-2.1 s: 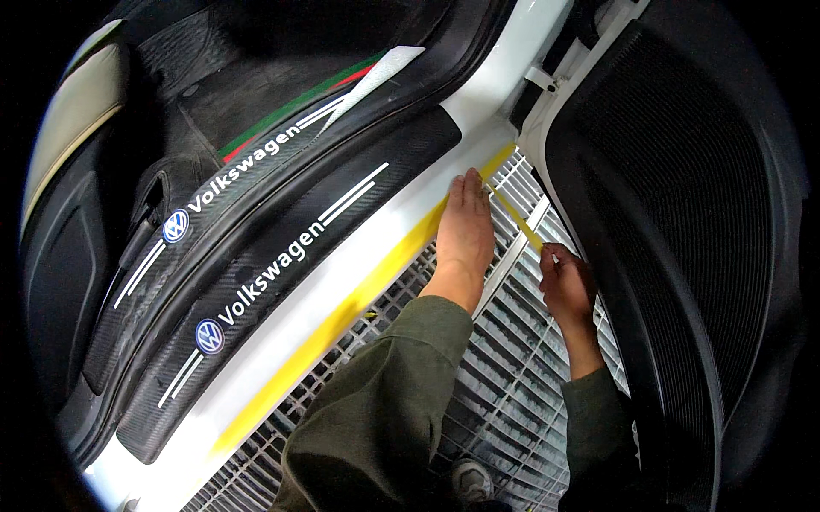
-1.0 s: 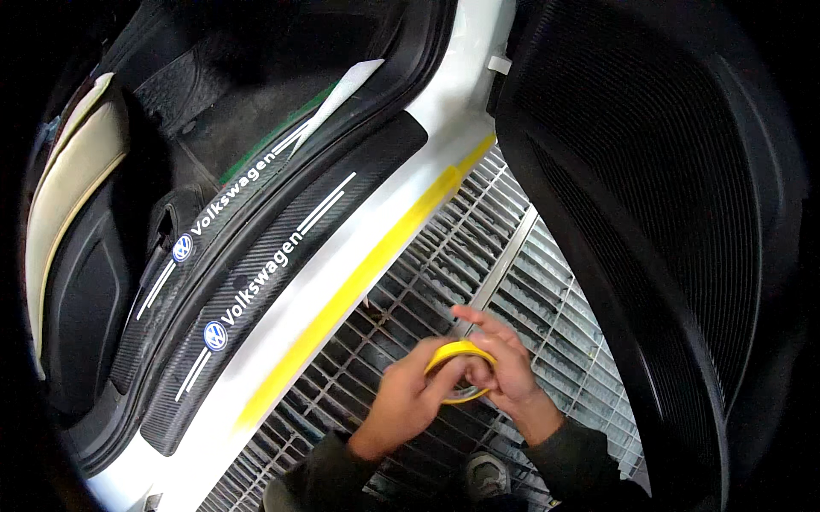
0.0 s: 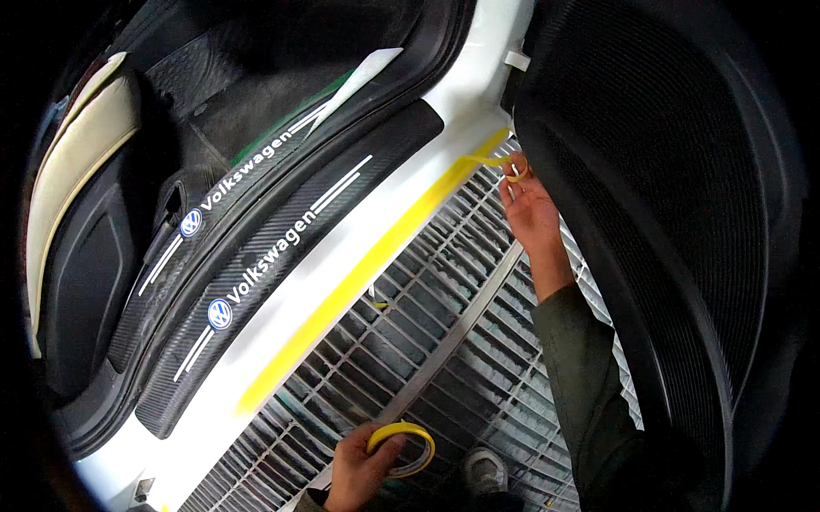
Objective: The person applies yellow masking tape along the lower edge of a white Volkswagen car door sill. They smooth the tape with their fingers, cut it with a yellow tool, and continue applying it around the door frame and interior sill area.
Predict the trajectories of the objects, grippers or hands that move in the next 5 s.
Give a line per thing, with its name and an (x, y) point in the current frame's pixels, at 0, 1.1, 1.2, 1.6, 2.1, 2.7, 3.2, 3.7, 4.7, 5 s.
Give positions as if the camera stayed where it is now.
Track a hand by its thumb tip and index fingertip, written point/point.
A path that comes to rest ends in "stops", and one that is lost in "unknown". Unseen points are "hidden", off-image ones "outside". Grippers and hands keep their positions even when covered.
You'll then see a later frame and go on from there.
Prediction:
yellow masking tape roll: (401, 449) (391, 457) (392, 459) (391, 459) (388, 459) (387, 463) (384, 472) (372, 476) (376, 490) (372, 490)
left hand: (401, 435)/(396, 434) (388, 445)/(387, 439) (389, 448)/(385, 446) (390, 448)/(392, 437) (387, 448)/(386, 438) (385, 453)/(385, 440) (383, 465)/(382, 457) (369, 467)/(369, 454) (371, 486)/(373, 475) (370, 483)/(371, 474)
right hand: (531, 172)/(523, 156) (517, 134)/(507, 127) (518, 134)/(507, 126) (501, 160)/(499, 139) (503, 157)/(506, 127) (502, 154)/(509, 123) (496, 142)/(492, 117) (495, 109)/(497, 129) (454, 172)/(446, 167) (481, 155)/(480, 144)

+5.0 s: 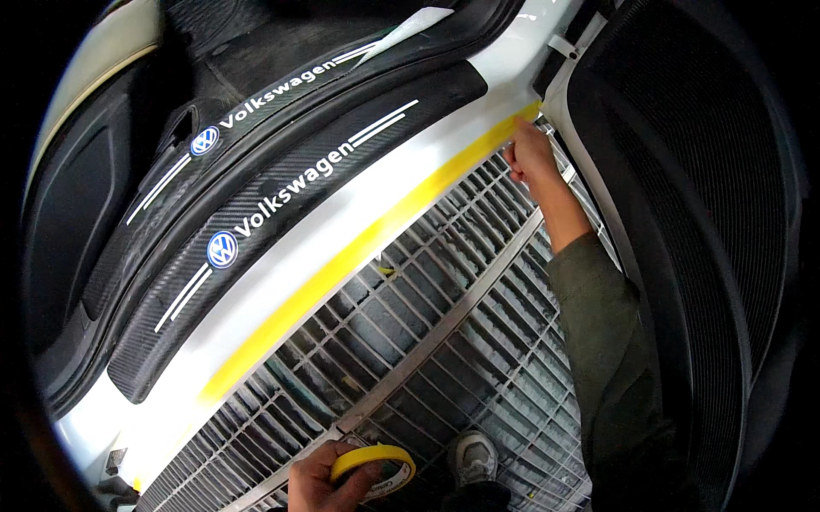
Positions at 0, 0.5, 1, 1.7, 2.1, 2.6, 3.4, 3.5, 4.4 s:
yellow masking tape roll: (374, 471) (374, 466) (377, 465) (332, 481) (309, 492) (281, 480) hidden hidden hidden
left hand: (373, 463)/(373, 453) (372, 457)/(373, 447) (378, 455)/(377, 448) (319, 467)/(317, 462) (288, 491)/(287, 473) (204, 497)/(171, 477) outside unknown
right hand: (509, 127)/(508, 118) (497, 148)/(506, 128) (499, 150)/(501, 126) (318, 424)/(288, 424) (320, 472)/(315, 487) (271, 462)/(285, 476) unknown

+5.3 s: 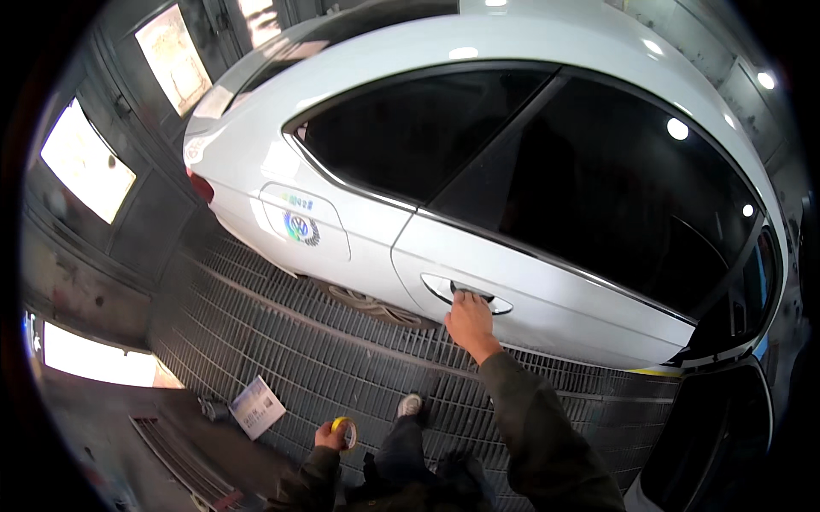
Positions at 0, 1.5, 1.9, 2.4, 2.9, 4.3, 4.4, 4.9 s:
yellow masking tape roll: (343, 433) (313, 368) (305, 330) (356, 353) (376, 388) (456, 387) (459, 379) (467, 356)
white rear car door: (564, 269) (542, 345) (586, 416) (581, 421) (587, 443) (566, 386) stops
left hand: (345, 422)/(345, 426) (311, 344)/(310, 352) (311, 312)/(305, 319) (366, 341)/(364, 345) (385, 375)/(381, 376) (444, 372)/(450, 379) (451, 370)/(455, 371) (454, 351)/(455, 352)
right hand: (451, 315)/(458, 297) (467, 499)/(467, 498) outside outside outside (463, 394)/(455, 400) (462, 387)/(459, 392) (468, 359)/(470, 361)

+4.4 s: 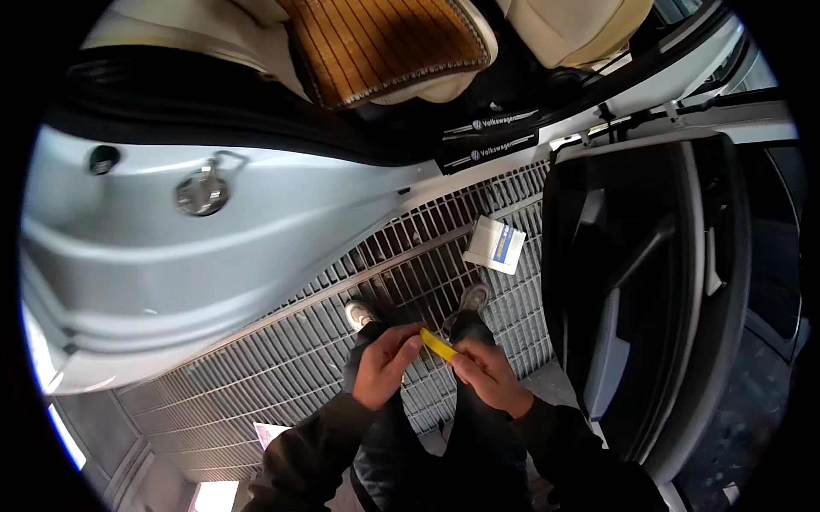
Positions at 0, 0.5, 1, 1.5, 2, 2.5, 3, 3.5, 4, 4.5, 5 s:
yellow masking tape roll: (439, 346) (417, 262) (432, 235) (418, 237) (421, 238) (436, 217) (428, 210) (426, 210) (425, 209) (445, 220) (441, 197)
left hand: (417, 342)/(421, 326) (395, 265)/(396, 264) (415, 241)/(413, 240) (399, 244)/(395, 240) (402, 242)/(403, 240) (395, 235)/(392, 237) (385, 226)/(381, 230) (387, 222)/(382, 229) (390, 243)/(387, 247) (389, 246)/(387, 245) (398, 240)/(394, 237)
right hand: (454, 361)/(453, 366) (422, 269)/(427, 268) (440, 244)/(442, 241) (426, 244)/(427, 243) (428, 245)/(429, 244) (433, 220)/(433, 215) (422, 211)/(429, 211) (420, 210)/(425, 210) (419, 209)/(428, 211) (449, 224)/(441, 214) (438, 197)/(446, 198)

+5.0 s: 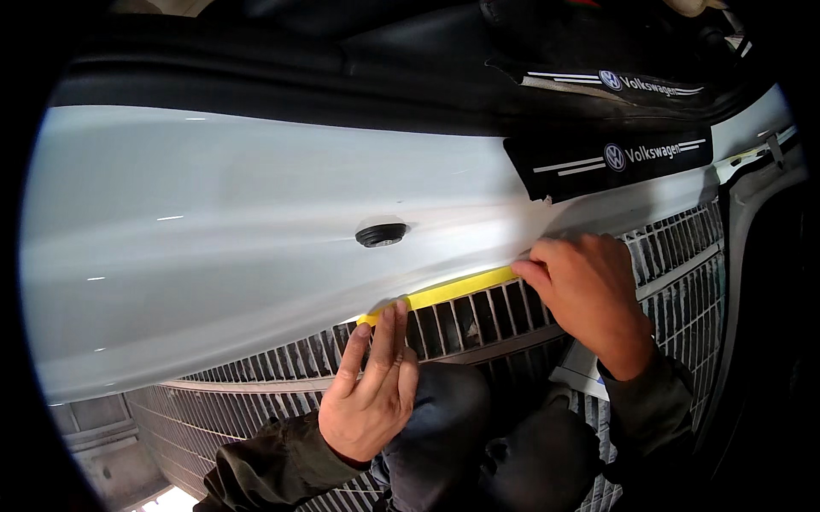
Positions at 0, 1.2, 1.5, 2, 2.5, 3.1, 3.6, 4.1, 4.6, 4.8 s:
yellow masking tape roll: (533, 268) (626, 269) (612, 245) (622, 249) (681, 257) (669, 222) (671, 226) (689, 251) (702, 224) (698, 220)
left hand: (400, 362)/(394, 352) (435, 357)/(430, 331) (451, 352)/(453, 322) (512, 337)/(519, 303) (504, 343)/(514, 305) (568, 317)/(572, 284) (637, 279)/(632, 255) (632, 276)/(628, 260) (629, 281)/(626, 263) (636, 279)/(632, 261)
right hand: (523, 266)/(543, 271) (617, 266)/(617, 259) (602, 240)/(609, 243) (608, 252)/(611, 242) (676, 253)/(675, 245) (663, 223)/(665, 221) (664, 224)/(665, 222) (691, 263)/(690, 246) (696, 216)/(699, 213) (692, 214)/(694, 214)

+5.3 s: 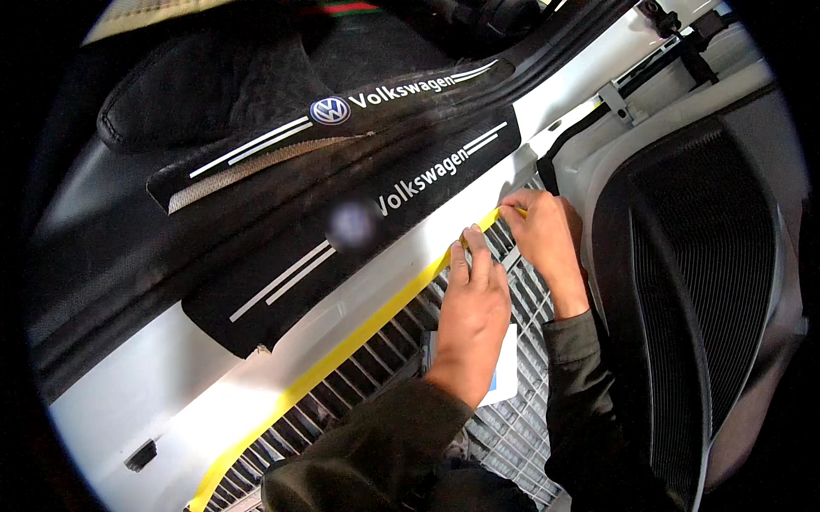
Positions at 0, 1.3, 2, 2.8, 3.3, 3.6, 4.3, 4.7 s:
yellow masking tape roll: (519, 211) (530, 302) (546, 279) (532, 302) (499, 301) (496, 286) (496, 294) (514, 282)
left hand: (488, 290)/(473, 271) (504, 282)/(503, 241) (489, 261)/(493, 221) (493, 275)/(490, 239) (402, 350)/(403, 311) (372, 404)/(365, 356) (320, 479)/(288, 436) (384, 383)/(370, 340)
right hand: (505, 208)/(509, 204) (520, 311)/(528, 284) (540, 288)/(548, 264) (527, 303)/(534, 274) (496, 302)/(501, 271) (497, 303)/(497, 275) (498, 302)/(497, 277) (519, 291)/(522, 265)

